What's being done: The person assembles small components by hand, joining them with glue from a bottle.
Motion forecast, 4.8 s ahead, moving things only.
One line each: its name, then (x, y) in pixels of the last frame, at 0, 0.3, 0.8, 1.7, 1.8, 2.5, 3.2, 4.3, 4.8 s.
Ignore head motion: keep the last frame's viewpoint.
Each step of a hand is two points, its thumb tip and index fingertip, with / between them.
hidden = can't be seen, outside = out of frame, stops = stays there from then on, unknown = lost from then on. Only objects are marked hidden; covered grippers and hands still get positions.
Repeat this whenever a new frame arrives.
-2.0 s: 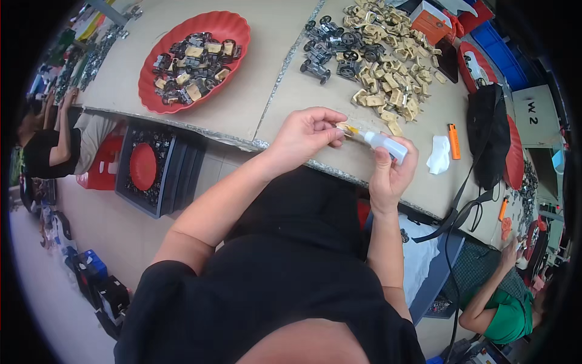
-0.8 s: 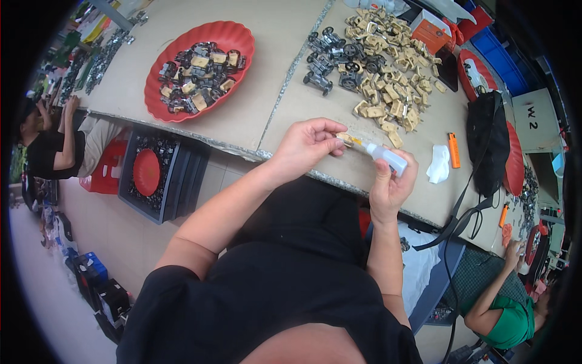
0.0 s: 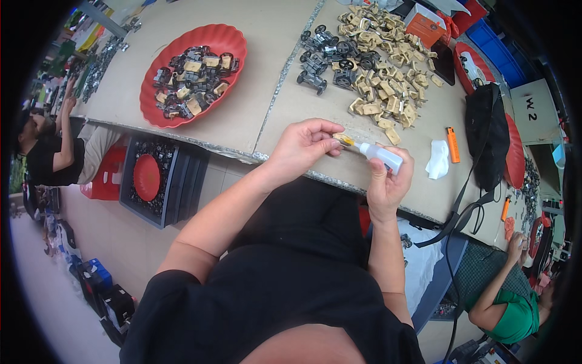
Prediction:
small glue bottle with yellow nozzle: (382, 156) (382, 154) (382, 156) (381, 158) (383, 156) (421, 148) (422, 143) stops
tan toy car roof: (343, 139) (342, 140) (341, 136) (342, 140) (342, 140) (338, 134) (367, 145) (369, 145) (356, 141)
dark metal toy car body: (312, 81) (312, 81) (312, 81) (312, 81) (312, 81) (312, 81) (312, 81) (313, 92) (303, 100)
left hand: (338, 143)/(344, 132) (336, 144)/(343, 134) (336, 140)/(341, 129) (338, 144)/(344, 133) (337, 145)/(344, 134) (333, 139)/(337, 127) (359, 147)/(367, 134) (316, 109)/(320, 90) (313, 113)/(321, 93)
right hand: (373, 160)/(389, 149) (373, 159)/(389, 148) (373, 161)/(389, 150) (373, 161)/(388, 152) (373, 160)/(389, 151) (414, 149)/(425, 140) (401, 156)/(397, 140) (381, 156)/(368, 137) (365, 152)/(361, 134)

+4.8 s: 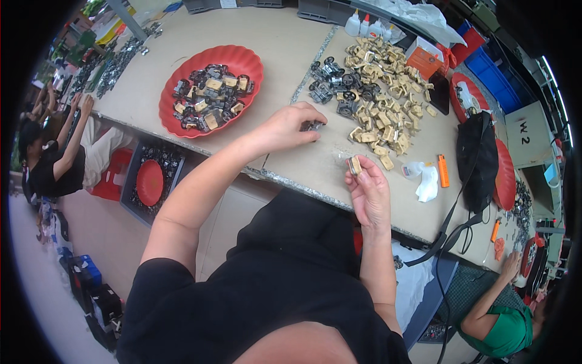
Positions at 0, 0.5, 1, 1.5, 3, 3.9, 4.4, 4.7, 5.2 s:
tan toy car roof: (355, 165) (341, 170) (336, 169) (334, 172) (328, 174) (327, 173) (338, 156) (346, 155) (347, 154)
dark metal toy car body: (311, 126) (334, 167) (330, 167) (328, 170) (324, 172) (323, 170) (336, 152) (343, 148) (340, 149)
left hand: (318, 138)/(327, 120) (332, 177)/(341, 156) (329, 180)/(338, 157) (330, 184)/(339, 161) (316, 175)/(325, 161) (316, 176)/(323, 166) (317, 168)/(327, 165) (340, 164)/(343, 141) (345, 161)/(346, 143)
right hand: (362, 175)/(359, 159) (344, 182)/(350, 160) (340, 183)/(344, 163) (340, 184)/(343, 166) (327, 186)/(332, 171) (328, 184)/(335, 171) (339, 163)/(338, 149) (349, 160)/(355, 146) (350, 160)/(356, 141)

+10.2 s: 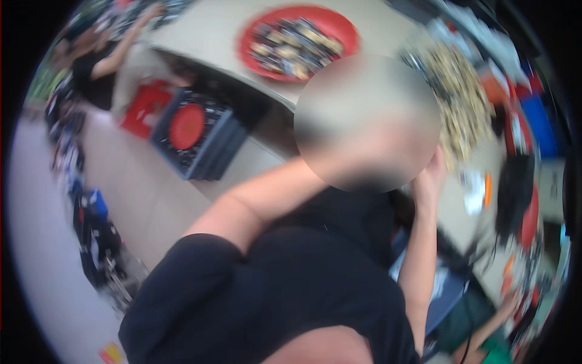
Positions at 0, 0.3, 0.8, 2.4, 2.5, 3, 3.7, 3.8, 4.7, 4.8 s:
small glue bottle with yellow nozzle: (471, 178) (471, 178) (471, 178) (471, 178) (471, 178) (471, 178) (470, 187) (470, 187) (459, 178) (458, 178)
tan toy car roof: (423, 154) (420, 149) (419, 147) (425, 145) (419, 140) hidden hidden hidden hidden hidden
tan toy car roof: hidden hidden hidden hidden hidden hidden (445, 141) (445, 141) (421, 153) (422, 154)
left hand: (412, 151)/(420, 136) (416, 153)/(424, 138) (417, 149)/(422, 136) (423, 137)/(415, 143) (412, 133)/(409, 125) (390, 88)/(394, 76) (440, 151)/(449, 144) (440, 149)/(450, 142) (423, 161)/(428, 151) (421, 163)/(426, 153)
right hand: (416, 151)/(426, 136) (420, 154)/(430, 142) (419, 152)/(428, 140) (437, 149)/(427, 145) (431, 153)/(426, 144) (444, 178)/(443, 170) (464, 190)/(476, 189) (465, 190)/(476, 189) (469, 183)/(468, 174) (465, 183)/(465, 174)

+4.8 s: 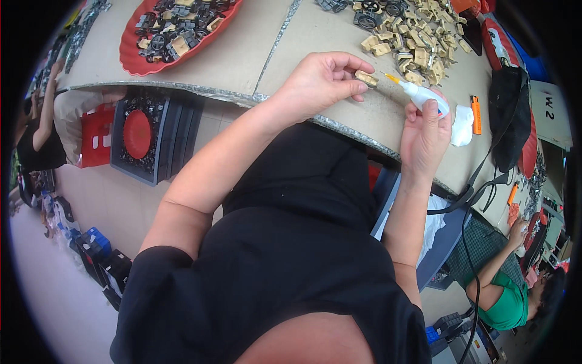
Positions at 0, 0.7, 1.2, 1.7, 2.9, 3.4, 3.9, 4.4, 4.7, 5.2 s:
small glue bottle with yellow nozzle: (426, 98) (418, 107) (414, 103) (413, 109) (414, 106) stops
right hand: (438, 102)/(436, 91) (415, 110)/(426, 101) (411, 109)/(424, 99) (410, 115)/(420, 106) (408, 108)/(419, 100) stops

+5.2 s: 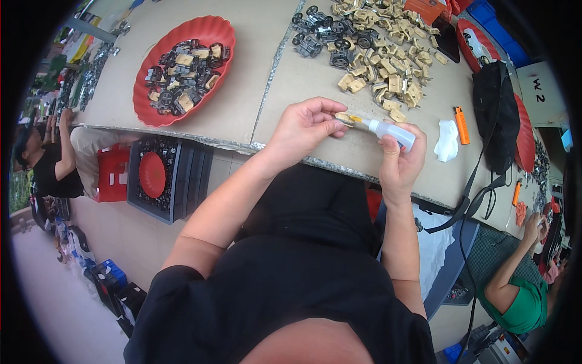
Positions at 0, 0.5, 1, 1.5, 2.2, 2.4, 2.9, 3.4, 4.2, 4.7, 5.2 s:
small glue bottle with yellow nozzle: (393, 133) (391, 136) (389, 137) (392, 137) (420, 136) (434, 126) (426, 129) stops
tan toy car roof: (346, 119) (345, 122) (345, 120) (344, 121) (348, 123) (341, 115) (343, 113) (342, 112) (356, 135) (364, 137) (354, 128)
dark metal toy car body: (307, 45) (307, 45) (307, 45) (307, 45) (307, 45) (307, 45) (307, 45) (307, 45) (307, 45) (306, 46) (313, 119)
left hand: (342, 125)/(346, 112) (342, 129)/(347, 115) (342, 128)/(347, 114) (342, 127)/(345, 114) (344, 130)/(348, 118) (338, 123)/(341, 110) (340, 120)/(344, 108) (338, 118)/(341, 105) (349, 136)/(359, 124) (310, 55)/(294, 34) (310, 129)/(324, 97)
right hand: (387, 137)/(398, 127) (383, 141)/(396, 131) (382, 141)/(396, 132) (383, 140)/(397, 131) (417, 139)/(427, 132) (426, 131)/(437, 122) (432, 145)/(448, 135) (385, 149)/(384, 131) (372, 142)/(351, 123) (376, 147)/(366, 128) (362, 139)/(358, 118)

